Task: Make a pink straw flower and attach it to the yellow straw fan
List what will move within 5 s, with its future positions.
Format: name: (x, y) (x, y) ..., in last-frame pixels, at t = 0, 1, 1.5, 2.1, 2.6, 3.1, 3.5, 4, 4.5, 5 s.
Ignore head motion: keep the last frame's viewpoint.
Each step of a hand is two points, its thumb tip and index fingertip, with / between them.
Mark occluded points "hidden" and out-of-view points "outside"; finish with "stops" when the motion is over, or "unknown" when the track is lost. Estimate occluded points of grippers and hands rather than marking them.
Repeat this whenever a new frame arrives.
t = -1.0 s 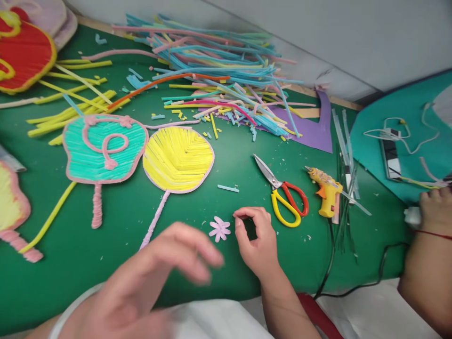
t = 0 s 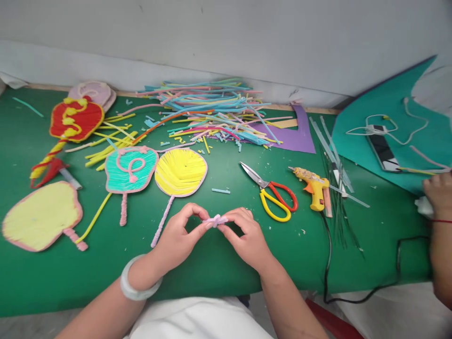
small pink straw flower: (216, 221) (214, 222) (235, 209) (232, 209) (195, 216) stops
left hand: (210, 220)/(207, 221) (211, 224)/(209, 221) (195, 207)/(196, 222) (188, 205)/(184, 222) (183, 219)/(174, 245) (171, 230)/(165, 256) (165, 216)/(148, 246) (170, 215)/(153, 243) (174, 217)/(184, 213) (180, 221)/(195, 216)
right hand: (219, 225)/(219, 221) (234, 223)/(226, 214) (241, 216)/(238, 221) (240, 215)/(237, 219) (204, 236)/(199, 231) (175, 248)/(174, 252) (192, 254)/(186, 264) (244, 231)/(240, 225) (265, 207)/(266, 200) (205, 219)/(201, 218)

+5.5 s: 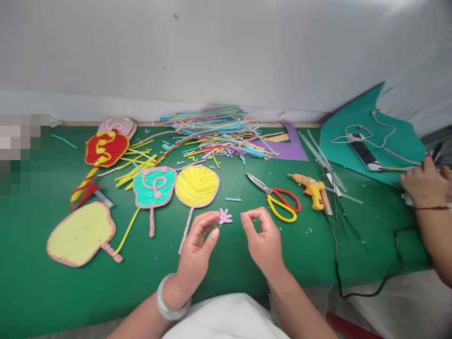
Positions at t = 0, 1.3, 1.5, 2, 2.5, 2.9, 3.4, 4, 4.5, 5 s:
small pink straw flower: (225, 217) (225, 217) (226, 214) (262, 193) (294, 188) (299, 187) (280, 192) (202, 191) (201, 194) (194, 194)
round yellow straw fan with blue back and lilac handle: (196, 186) (199, 187) (200, 179) (210, 238) (238, 198) (203, 205) (212, 211) stops
left hand: (217, 230)/(219, 219) (193, 232)/(195, 219) (195, 242)/(196, 222) (168, 310)/(172, 295) (216, 223)/(214, 228) (208, 250)/(203, 257) (220, 257)/(210, 274) (208, 199)/(206, 199) (208, 206)/(206, 209) (193, 198)/(191, 194)
right hand: (246, 213)/(246, 222) (253, 184)/(251, 177) (229, 213)/(227, 209) (259, 191)/(257, 191) (290, 184)/(286, 185) (292, 184)/(288, 184) (276, 185)/(274, 181) (214, 193)/(214, 191) (208, 204)/(210, 208) (228, 188)/(223, 187)

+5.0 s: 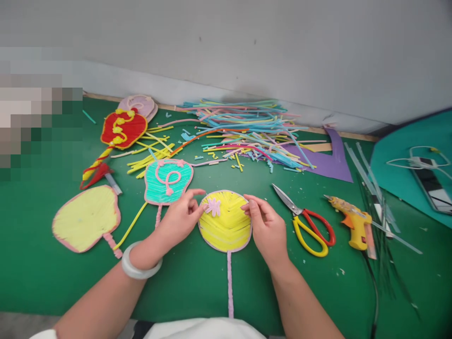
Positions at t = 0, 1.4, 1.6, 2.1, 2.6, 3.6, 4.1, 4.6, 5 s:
small pink straw flower: (213, 207) (219, 211) (219, 212) (217, 208) (217, 208) (228, 205) (218, 211) (218, 214) (224, 207)
left hand: (208, 205)/(205, 197) (219, 211)/(215, 208) (218, 210)/(217, 206) (203, 204)/(207, 202) (199, 203)/(205, 200) (217, 212)/(219, 205) (215, 208)/(214, 208) (215, 210)/(216, 209) (204, 202)/(206, 192)
right hand: (252, 202)/(245, 198) (228, 217)/(227, 202) (227, 217)/(225, 208) (223, 214)/(224, 207) (224, 215)/(223, 208) (235, 211)/(233, 215) (227, 216)/(224, 224) (227, 215)/(225, 222) (231, 213)/(229, 213)

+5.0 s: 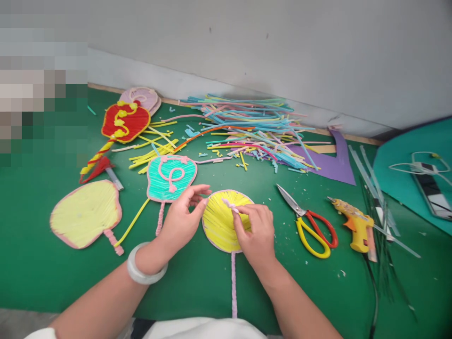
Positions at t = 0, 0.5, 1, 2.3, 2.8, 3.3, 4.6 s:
small pink straw flower: (230, 206) (220, 207) (220, 204) (219, 201) (220, 204) (221, 204) (211, 199)
round yellow straw fan with blue back and lilac handle: (230, 221) (230, 221) (229, 220) (229, 220) (229, 220) (229, 220) (232, 208)
left hand: (209, 200)/(211, 190) (216, 213)/(214, 206) (213, 209)/(215, 201) (237, 250)/(232, 213) (199, 199)/(205, 187) (218, 215)/(220, 204) (207, 197)/(212, 198)
right hand: (236, 212)/(234, 212) (230, 213)/(228, 206) (246, 207)/(242, 200) (262, 200)/(257, 195) (277, 196)/(272, 191) (255, 202)/(257, 213) (280, 231)/(254, 202)

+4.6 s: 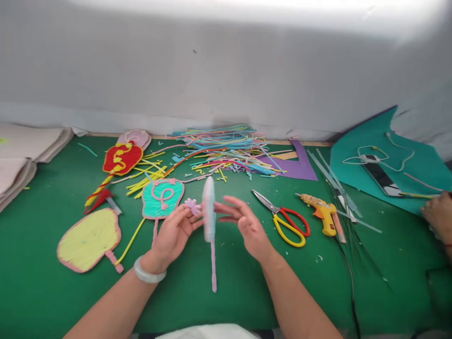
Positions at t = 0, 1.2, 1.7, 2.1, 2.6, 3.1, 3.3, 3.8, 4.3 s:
small pink straw flower: (192, 206) (201, 206) (200, 206) (200, 205) (195, 203) (182, 196) (191, 202) (197, 212) (202, 210)
round yellow straw fan with blue back and lilac handle: (209, 210) (213, 222) (212, 222) (212, 222) (215, 222) (209, 226) (213, 226) stops
left hand: (190, 206)/(195, 206) (203, 214)/(205, 211) (197, 211)/(198, 203) (201, 211)/(201, 206) (192, 208)/(196, 204) (180, 200)/(181, 197) (189, 206)/(191, 204) (191, 215)/(194, 211) (199, 226)/(198, 211)
right hand: (237, 217)/(224, 203) (222, 214)/(223, 214) (222, 214)/(224, 214) (222, 212)/(223, 212) (229, 207)/(227, 202) (232, 210)/(227, 200) (231, 210)/(230, 200) (230, 216)/(231, 208) (233, 214)/(235, 207)

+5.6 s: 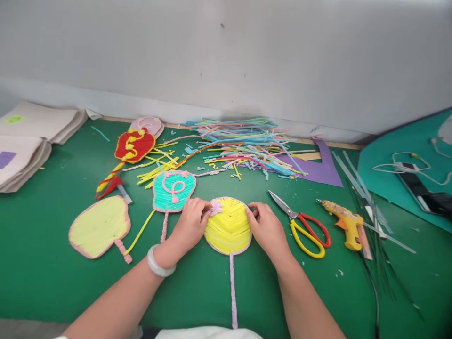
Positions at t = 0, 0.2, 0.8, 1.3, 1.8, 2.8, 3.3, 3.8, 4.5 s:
left hand: (209, 211)/(212, 210) (208, 210)/(211, 210) (209, 212)/(212, 211) (208, 213)/(212, 211) (208, 208)/(210, 207) (218, 225)/(223, 213) unknown
right hand: (249, 210)/(247, 208) (249, 210)/(247, 208) (249, 210)/(247, 209) (249, 210)/(247, 208) (249, 210)/(247, 209) (251, 207)/(248, 208) (264, 200)/(260, 201) (264, 203)/(261, 202) (216, 178)/(212, 176)

